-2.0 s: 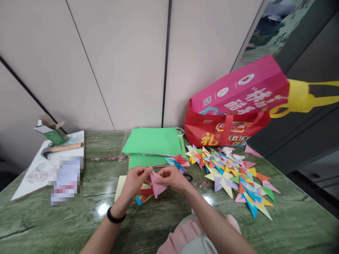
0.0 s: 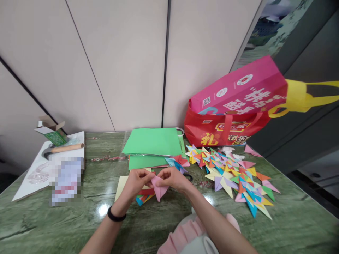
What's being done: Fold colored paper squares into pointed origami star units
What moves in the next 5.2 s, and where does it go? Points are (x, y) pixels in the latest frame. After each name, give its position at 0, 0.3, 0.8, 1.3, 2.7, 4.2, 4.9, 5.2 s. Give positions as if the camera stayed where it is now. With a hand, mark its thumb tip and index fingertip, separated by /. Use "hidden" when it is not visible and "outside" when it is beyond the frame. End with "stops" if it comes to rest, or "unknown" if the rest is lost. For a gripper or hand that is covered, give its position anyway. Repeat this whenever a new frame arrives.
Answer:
pink folded paper: (159, 188) (159, 188) (161, 187) (157, 184) (154, 188) (153, 181) (155, 181) (156, 179)
left hand: (158, 174)/(155, 180) (157, 175)/(155, 180) (158, 175)/(155, 180) (153, 171)/(152, 176) stops
right hand: (155, 185)/(157, 182) (154, 182)/(157, 182) (155, 177)/(157, 182) (159, 176)/(158, 179) (154, 178)/(153, 177) (154, 174)/(156, 173) (154, 173)/(157, 177) (155, 174)/(155, 175)

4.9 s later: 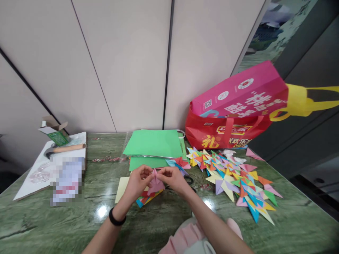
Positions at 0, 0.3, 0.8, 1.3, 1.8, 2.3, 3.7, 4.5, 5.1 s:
pink folded paper: (156, 183) (157, 181) (156, 182) (155, 182) (156, 187) (156, 188) (158, 194) (159, 194) (159, 191)
left hand: (158, 173)/(154, 175) (157, 173)/(154, 176) (156, 173)/(154, 175) (155, 173)/(154, 176) (158, 175)/(155, 175) (159, 177)/(157, 179) (164, 184)/(155, 194) (165, 187)/(156, 192) (163, 181)/(157, 188)
right hand: (155, 175)/(158, 179) (156, 176)/(156, 177) (156, 176)/(155, 177) (156, 175)/(159, 174) (156, 176)/(157, 172) (157, 173)/(158, 173) (155, 177)/(157, 179) (156, 176)/(158, 177) (157, 174)/(162, 172)

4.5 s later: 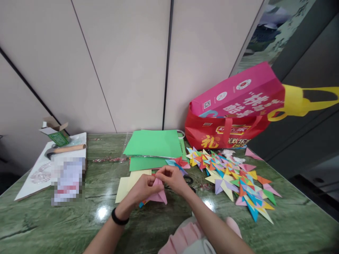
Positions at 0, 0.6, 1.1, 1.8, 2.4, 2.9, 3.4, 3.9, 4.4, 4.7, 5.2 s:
pink folded paper: (158, 193) (159, 191) (152, 178) (152, 177) (149, 180) (150, 178) (155, 173) (157, 173) (161, 173) stops
left hand: (165, 186)/(156, 191) (162, 180)/(157, 187) (154, 171)/(153, 176) (154, 171)/(153, 175) (153, 173)/(151, 176) (157, 178)/(154, 179) (159, 182)/(156, 176) (162, 179)/(159, 177) (167, 180)/(165, 180) (167, 180)/(166, 177) (169, 186)/(167, 182)
right hand: (156, 175)/(158, 176) (157, 173)/(162, 171) (157, 175)/(155, 172) (156, 174)/(156, 171) (155, 179)/(152, 176) (153, 181)/(156, 178) (156, 176)/(160, 170) (157, 172)/(160, 176) (159, 169)/(163, 174) (161, 167)/(163, 173) (159, 170)/(164, 176)

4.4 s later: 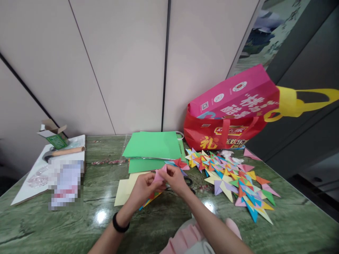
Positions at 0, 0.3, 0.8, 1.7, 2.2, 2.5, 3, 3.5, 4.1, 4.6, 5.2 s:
pink folded paper: (160, 175) (160, 175) (162, 176) (159, 175) (154, 174) (152, 177) (151, 180) (150, 180) (152, 181) (150, 181) (151, 178)
left hand: (167, 182)/(164, 182) (166, 182)/(165, 179) (168, 188)/(166, 184) (165, 179)/(163, 177) (163, 183)/(161, 175) (155, 171)/(154, 176) (155, 172)/(153, 174) (152, 170)/(152, 172) (157, 173)/(155, 176) (158, 174)/(156, 177) (156, 171)/(157, 176)
right hand: (158, 171)/(162, 176) (160, 169)/(163, 174) (158, 172)/(164, 178) (163, 165)/(163, 167) (155, 178)/(154, 171) (156, 179)/(153, 173) (159, 170)/(160, 174) (156, 178)/(155, 170) (157, 177)/(156, 174) (156, 177)/(155, 174) (158, 174)/(154, 173)

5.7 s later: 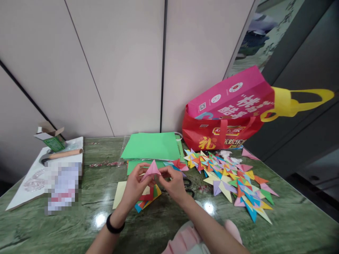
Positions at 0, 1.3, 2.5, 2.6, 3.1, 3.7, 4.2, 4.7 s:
pink folded paper: (153, 171) (149, 176) (150, 177) (152, 178) (153, 178) (153, 174) (155, 170) (150, 174)
left hand: (155, 174)/(151, 166) (156, 176)/(152, 177) (154, 175)/(152, 175) (154, 175)/(151, 177) (154, 178)/(152, 179) (155, 176)/(152, 173) (155, 175)/(152, 168) (155, 175)/(151, 168)
right hand: (158, 175)/(157, 174) (155, 175)/(155, 173) (156, 179)/(154, 176) (156, 180)/(153, 174) (154, 183)/(154, 178) (155, 176)/(158, 175) (156, 176)/(161, 170) (157, 172)/(156, 173)

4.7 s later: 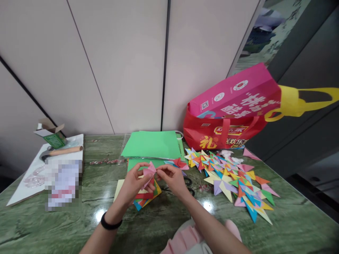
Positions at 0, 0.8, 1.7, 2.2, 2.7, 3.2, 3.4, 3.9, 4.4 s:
pink folded paper: (150, 173) (153, 183) (154, 184) (154, 184) (152, 186) (152, 187) (159, 183) (155, 178) (155, 178)
left hand: (155, 174)/(151, 167) (155, 175)/(155, 176) (156, 175)/(156, 178) (156, 175)/(155, 178) (155, 175)/(157, 173) (155, 175)/(157, 177) (154, 174)/(154, 176) (154, 175)/(157, 173) (156, 177)/(159, 177)

